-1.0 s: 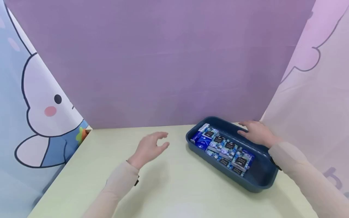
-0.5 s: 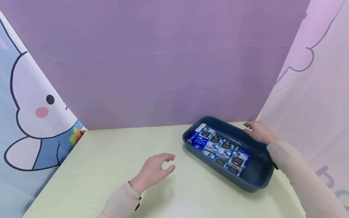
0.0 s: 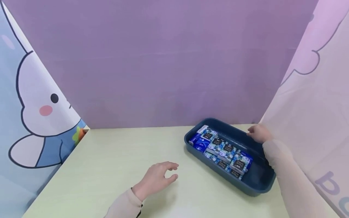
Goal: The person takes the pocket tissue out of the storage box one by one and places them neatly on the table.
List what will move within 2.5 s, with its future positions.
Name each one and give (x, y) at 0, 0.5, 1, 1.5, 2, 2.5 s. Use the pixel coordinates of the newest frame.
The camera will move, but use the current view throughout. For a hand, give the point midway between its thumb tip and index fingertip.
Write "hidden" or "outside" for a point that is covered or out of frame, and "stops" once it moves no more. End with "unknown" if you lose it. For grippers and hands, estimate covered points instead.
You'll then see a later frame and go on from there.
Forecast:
left hand: (177, 171) (181, 171) (186, 159) (195, 141) stops

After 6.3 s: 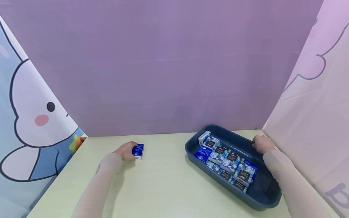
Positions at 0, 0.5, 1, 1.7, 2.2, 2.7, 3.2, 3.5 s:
left hand: (134, 151) (133, 151) (133, 151) (141, 143) (163, 138) (192, 143) (201, 151) (202, 153)

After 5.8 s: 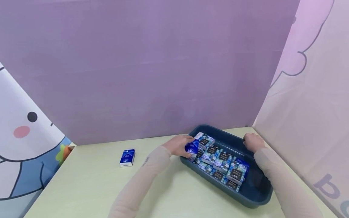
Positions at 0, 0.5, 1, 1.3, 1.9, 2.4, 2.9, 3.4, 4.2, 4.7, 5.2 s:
dark blue pocket tissue pack: (191, 149) (180, 142) (161, 146) (152, 151) (141, 154) stops
left hand: (192, 148) (180, 142) (162, 146) (154, 150) (143, 153) (141, 155) (140, 156) (139, 156) (145, 152) (173, 145) (207, 154)

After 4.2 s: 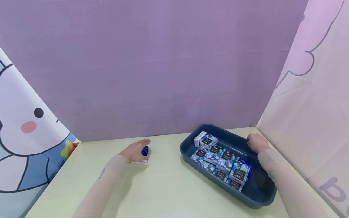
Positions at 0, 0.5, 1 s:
left hand: (148, 150) (176, 144) (210, 153)

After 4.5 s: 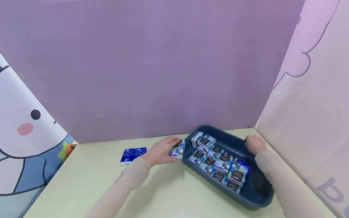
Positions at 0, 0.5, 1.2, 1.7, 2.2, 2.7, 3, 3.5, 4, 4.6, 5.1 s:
floral pocket tissue pack with black label: (177, 149) (164, 149) (153, 152) (152, 153) stops
left hand: (178, 149) (165, 149) (153, 152) (152, 154) (152, 155) (151, 155) (151, 155) (151, 155) (151, 155) (151, 155) (157, 147)

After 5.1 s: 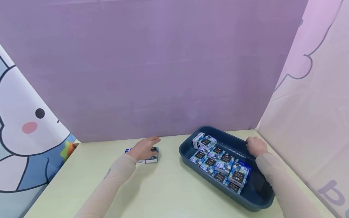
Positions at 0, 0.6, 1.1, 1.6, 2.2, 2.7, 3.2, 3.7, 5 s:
floral pocket tissue pack with black label: (225, 163) (225, 163) (225, 163) (225, 164) (226, 165) (225, 165) (226, 165) (224, 167) (192, 149)
left hand: (158, 147) (195, 155) (214, 163) (225, 166) (228, 166) (228, 166) (228, 166) (226, 168) (193, 148)

